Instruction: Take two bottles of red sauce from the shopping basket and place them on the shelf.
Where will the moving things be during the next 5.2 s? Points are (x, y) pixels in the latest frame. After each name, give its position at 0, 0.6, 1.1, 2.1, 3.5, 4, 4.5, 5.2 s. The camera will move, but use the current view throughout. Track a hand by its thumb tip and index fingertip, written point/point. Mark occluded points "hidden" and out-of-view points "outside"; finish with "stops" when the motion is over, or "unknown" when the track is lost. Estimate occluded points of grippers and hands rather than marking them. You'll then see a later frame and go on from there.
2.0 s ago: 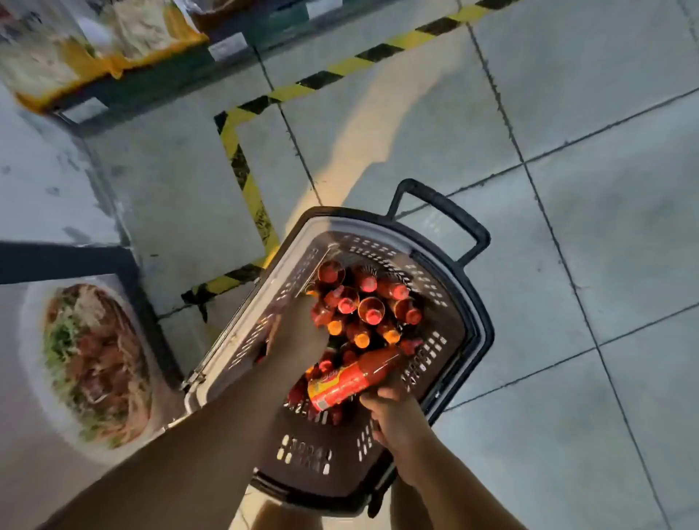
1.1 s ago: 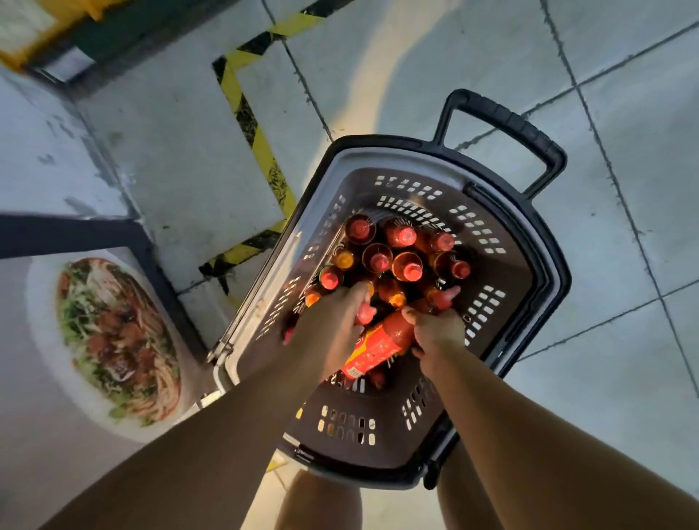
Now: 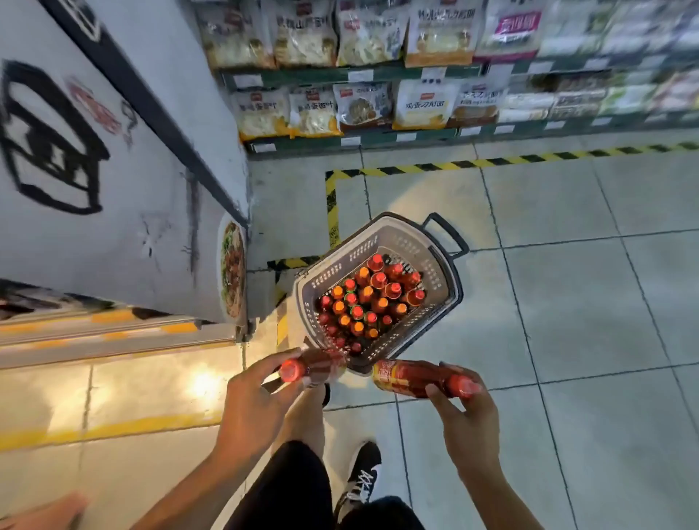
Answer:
red sauce bottle with red-yellow label: (422, 378) outside outside (175, 364) hidden hidden (196, 321) (153, 374)
red sauce bottle with red-yellow label: (311, 367) outside outside (132, 378) hidden hidden (165, 328) (130, 373)
left hand: (308, 382)/(305, 355) outside outside (133, 370)/(126, 363) unknown
right hand: (430, 389)/(441, 371) outside outside (179, 361)/(181, 345) unknown

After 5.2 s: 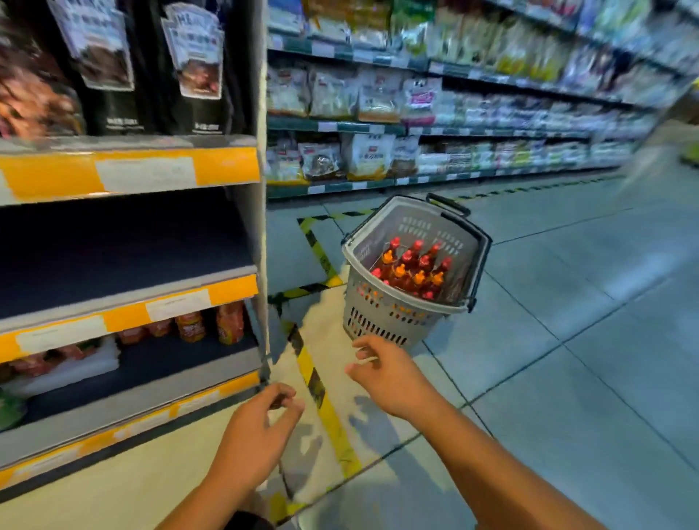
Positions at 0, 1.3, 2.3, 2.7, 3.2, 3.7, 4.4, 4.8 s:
red sauce bottle with red-yellow label: hidden (447, 181) (433, 215) (428, 226) (429, 195) (459, 89) outside outside
red sauce bottle with red-yellow label: hidden (461, 185) (443, 222) (437, 232) (441, 219) (487, 140) (678, 9) outside
left hand: (299, 397)/(298, 400) (450, 220)/(440, 225) (421, 237)/(422, 233) (417, 245)/(418, 242) (427, 221)/(416, 214) (449, 135)/(434, 131) (579, 30)/(540, 26) (697, 18)/outside
right hand: (345, 366)/(350, 349) (499, 224)/(499, 229) (442, 247)/(438, 242) (433, 252)/(429, 248) (439, 239)/(434, 236) (496, 175)/(489, 170) (661, 94)/(643, 78) outside

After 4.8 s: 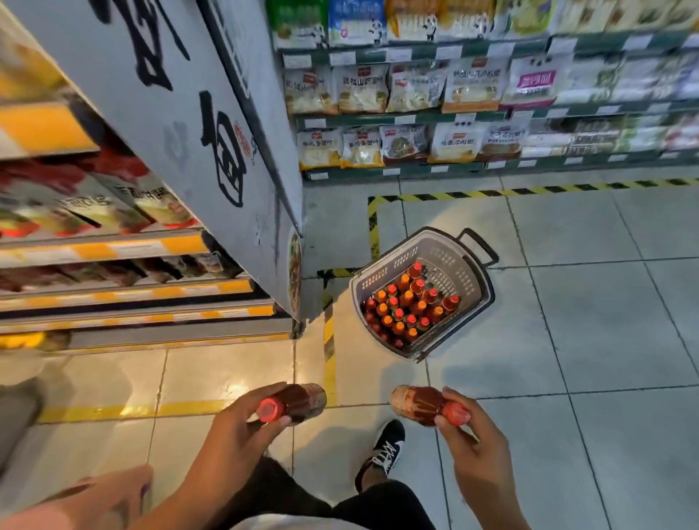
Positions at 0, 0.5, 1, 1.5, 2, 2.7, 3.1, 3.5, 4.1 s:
red sauce bottle with red-yellow label: (294, 403) (66, 450) (142, 383) (218, 343) (233, 326) (248, 321) (251, 320) (249, 321) (238, 330)
red sauce bottle with red-yellow label: (427, 405) (198, 434) (172, 374) (244, 347) (250, 333) (254, 327) stops
left hand: (288, 422)/(291, 394) (87, 460)/(91, 430) (153, 389)/(152, 371) (216, 345)/(212, 336) (231, 324)/(229, 323) (244, 314)/(241, 305) (251, 315)/(242, 306) (247, 324)/(242, 313) (229, 363)/(231, 355)
right hand: (441, 419)/(444, 394) (243, 440)/(247, 416) (199, 374)/(198, 361) (255, 343)/(253, 340) (255, 329)/(257, 320) (261, 312)/(261, 311) (264, 315)/(262, 315) (260, 316)/(259, 317) (272, 354)/(285, 343)

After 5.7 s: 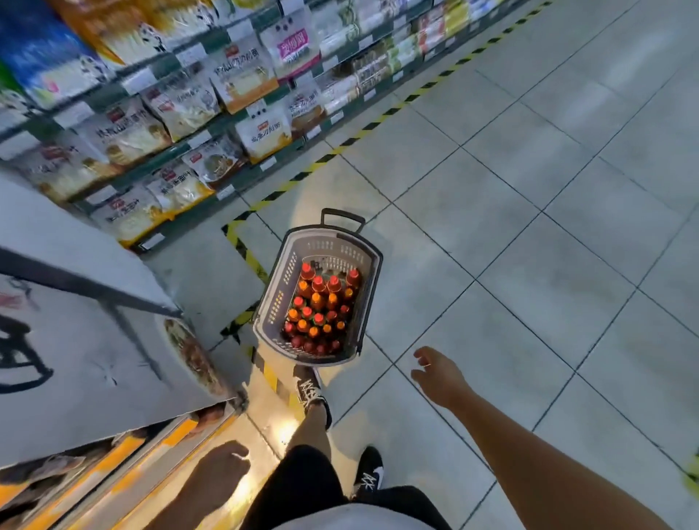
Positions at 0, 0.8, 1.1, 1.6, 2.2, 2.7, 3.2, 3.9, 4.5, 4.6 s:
red sauce bottle with orange label: (318, 284) (318, 284) (318, 284) (323, 282) (316, 274) (289, 279) (247, 367) outside outside outside
red sauce bottle with orange label: (353, 278) (353, 278) (353, 278) (349, 277) (343, 266) (339, 253) (360, 338) outside outside outside
left hand: (233, 474)/(244, 479) (303, 270)/(300, 269) (317, 275)/(315, 271) (320, 283)/(322, 277) (317, 277)/(313, 269) (285, 284)/(279, 276) (246, 356)/(237, 360) outside outside outside
right hand: (414, 376)/(416, 360) (362, 274)/(357, 274) (355, 272)/(350, 263) (351, 272)/(349, 270) (347, 262)/(350, 265) (345, 251)/(346, 245) (368, 318)/(373, 318) (373, 520)/outside outside outside

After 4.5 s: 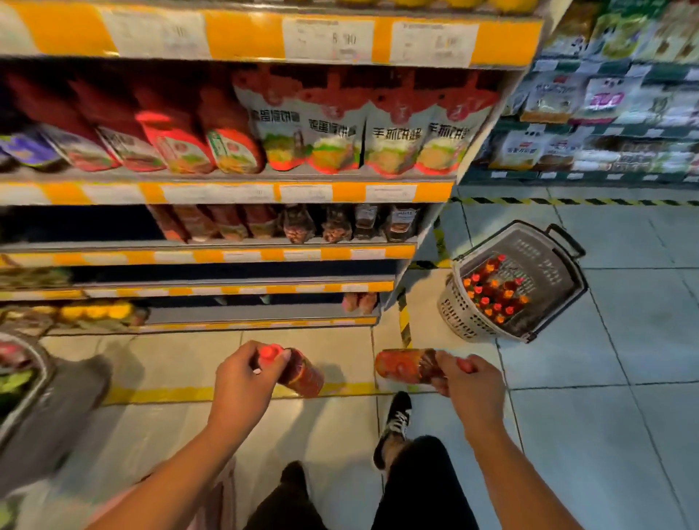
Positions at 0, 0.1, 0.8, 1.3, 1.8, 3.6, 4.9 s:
red sauce bottle with orange label: (293, 369) (282, 362) (294, 316) (292, 313) (304, 305) (317, 286) (319, 287)
red sauce bottle with orange label: (415, 365) (389, 354) (331, 315) (323, 309) (319, 304) (328, 286) hidden
left hand: (285, 352)/(280, 359) (275, 347)/(269, 354) (287, 310)/(284, 314) (288, 303)/(285, 309) (310, 301)/(300, 301) (312, 289)/(313, 289) (355, 295)/(353, 279)
right hand: (438, 357)/(452, 382) (407, 343)/(418, 364) (329, 315)/(335, 312) (326, 303)/(336, 308) (316, 295)/(326, 303) (328, 295)/(329, 296) (369, 295)/(374, 284)

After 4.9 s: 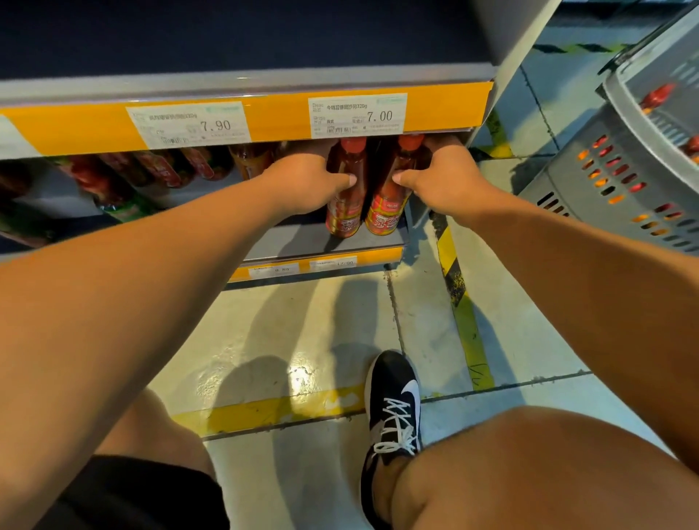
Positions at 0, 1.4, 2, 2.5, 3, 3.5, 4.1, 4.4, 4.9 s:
red sauce bottle with orange label: hidden (647, 109) (647, 109) (647, 109) (647, 109) (659, 96) (677, 78) outside hidden
red sauce bottle with orange label: hidden (687, 151) (687, 151) (687, 151) (687, 151) (687, 151) outside outside hidden
left hand: (355, 175)/(345, 134) (354, 220)/(329, 184) unknown
right hand: (393, 172)/(404, 144) (466, 227)/(482, 184) unknown

